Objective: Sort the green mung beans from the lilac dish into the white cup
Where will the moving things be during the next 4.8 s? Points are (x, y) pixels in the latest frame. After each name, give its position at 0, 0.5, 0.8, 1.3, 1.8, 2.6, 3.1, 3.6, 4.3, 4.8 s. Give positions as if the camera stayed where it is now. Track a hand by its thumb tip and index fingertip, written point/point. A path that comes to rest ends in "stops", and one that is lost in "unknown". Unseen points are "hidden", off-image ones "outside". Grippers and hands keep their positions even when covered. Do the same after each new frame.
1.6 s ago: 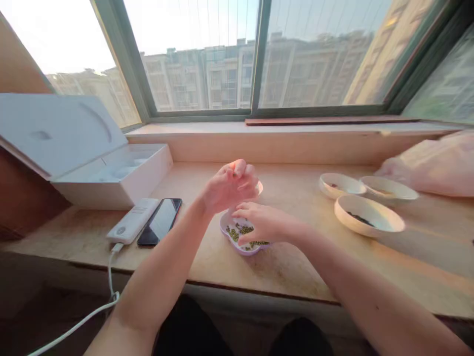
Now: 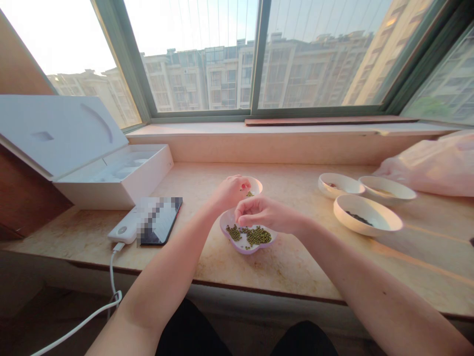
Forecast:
pinch of green mung beans: (238, 222) (250, 202) (250, 201) (253, 184) (249, 189) hidden hidden hidden hidden hidden
pinch of green mung beans: hidden hidden hidden hidden (255, 236) (263, 211) (252, 180) (255, 179) (244, 180) hidden
left hand: (246, 188)/(247, 195) (254, 207)/(253, 206) unknown
right hand: (234, 225)/(240, 227) (264, 196)/(264, 204) (264, 197)/(264, 203) (251, 182)/(252, 181) (249, 191)/(245, 190) (254, 190)/(252, 189) (245, 200)/(246, 205) (236, 245)/(230, 233) (238, 233)/(239, 236) (233, 225)/(235, 228)

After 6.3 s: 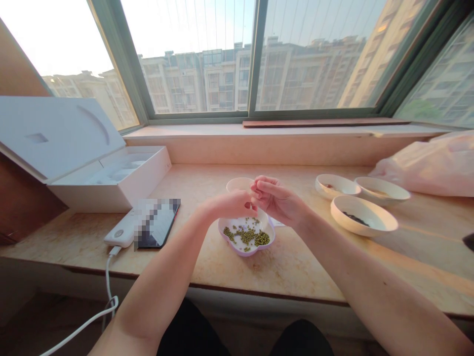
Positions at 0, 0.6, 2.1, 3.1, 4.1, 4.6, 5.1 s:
pinch of green mung beans: (255, 187) (245, 189) hidden hidden hidden hidden hidden
pinch of green mung beans: hidden (251, 238) (252, 178) (247, 176) hidden hidden hidden
pinch of green mung beans: hidden hidden hidden hidden (234, 227) (253, 206) (257, 198)
right hand: (256, 184)/(256, 189) (248, 192)/(239, 191) (235, 220)/(235, 223) (242, 231)/(240, 237) (234, 230)/(234, 228) (256, 210)/(258, 203) (262, 204)/(264, 197)

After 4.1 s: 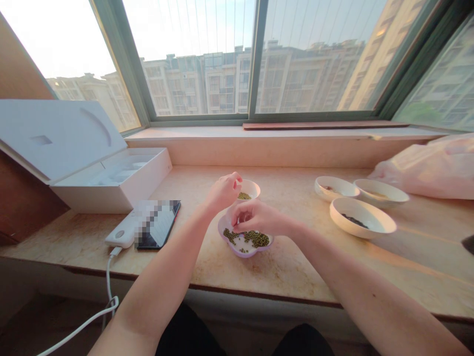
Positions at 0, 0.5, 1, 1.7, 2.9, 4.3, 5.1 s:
pinch of green mung beans: (234, 228) (253, 207) (256, 200) (250, 188) hidden hidden hidden
pinch of green mung beans: hidden hidden hidden (252, 239) (258, 203) (244, 187) hidden
left hand: (238, 186)/(241, 184) (251, 203)/(253, 202) unknown
right hand: (234, 232)/(234, 229) (255, 212)/(257, 205) (261, 205)/(264, 198) (248, 189)/(246, 187) (249, 197)/(245, 193) (232, 246)/(227, 240) (237, 234)/(235, 237)

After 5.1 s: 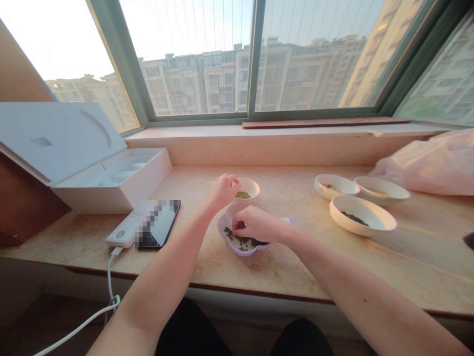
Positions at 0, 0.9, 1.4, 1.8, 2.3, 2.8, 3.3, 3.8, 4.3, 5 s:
pinch of green mung beans: (235, 231) (252, 203) (253, 190) (248, 187) (245, 189) hidden hidden hidden hidden hidden
pinch of green mung beans: hidden hidden hidden hidden (252, 231) (263, 227) (241, 195) (223, 187) (235, 173) (240, 185)
left hand: (238, 184)/(238, 187) (247, 198)/(251, 197) (252, 220)/(252, 220) (249, 244)/(252, 232) (248, 236)/(251, 235) (264, 236)/(262, 234) (241, 198)/(238, 199) (228, 182)/(220, 188) (239, 174)/(232, 179) (240, 188)/(242, 190)
right hand: (237, 233)/(235, 236) (253, 208)/(256, 203) (253, 192)/(258, 190) (247, 189)/(251, 185) (249, 193)/(241, 190) (253, 191)/(247, 187) (237, 214)/(237, 219) (236, 249)/(231, 228) (238, 233)/(236, 233) (241, 228)/(238, 229)

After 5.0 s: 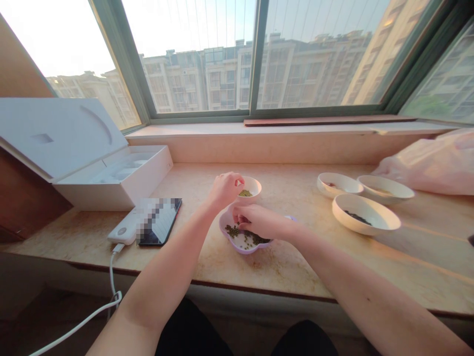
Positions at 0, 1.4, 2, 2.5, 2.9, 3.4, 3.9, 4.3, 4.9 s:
pinch of green mung beans: (238, 224) (258, 193) (259, 189) (252, 183) hidden hidden hidden hidden hidden
pinch of green mung beans: hidden hidden hidden (254, 231) (262, 216) (243, 189) (235, 178) (248, 168) hidden
left hand: (241, 186)/(244, 188) (258, 223)/(257, 220) (254, 238)/(258, 231) (255, 234)/(255, 235) (269, 224)/(262, 222) (245, 185)/(239, 192) (240, 163)/(236, 184) (253, 167)/(248, 177) (241, 182)/(243, 181)
right hand: (242, 226)/(239, 227) (259, 195)/(259, 184) (260, 193)/(263, 181) (250, 184)/(255, 180) (250, 188)/(250, 180) (245, 199)/(241, 200) (232, 231)/(229, 226) (233, 235)/(227, 228) (233, 238)/(229, 235)

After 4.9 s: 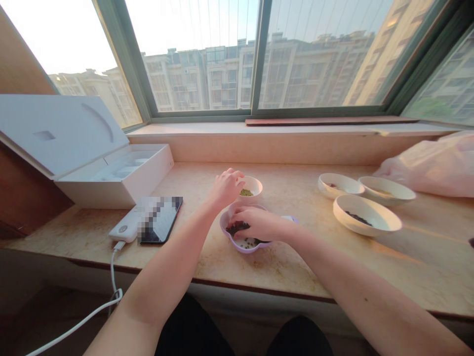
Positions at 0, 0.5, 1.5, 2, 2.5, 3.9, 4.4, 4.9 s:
pinch of green mung beans: hidden (234, 234) (251, 195) (263, 198) (260, 191) hidden hidden hidden
pinch of green mung beans: hidden hidden hidden hidden (249, 232) (243, 190) (235, 187) (241, 188)
left hand: (242, 182)/(244, 181) (247, 185)/(249, 185) (253, 199)/(249, 201) (246, 240)/(258, 225) (247, 237)/(251, 234) (248, 192)/(239, 189) (243, 186)/(237, 184) (245, 191)/(238, 189)
right hand: (234, 237)/(230, 234) (236, 235)/(237, 240) (251, 199)/(257, 195) (264, 200)/(268, 195) (260, 194)/(266, 190) (249, 191)/(245, 192) (235, 239)/(229, 226) (238, 229)/(234, 231)

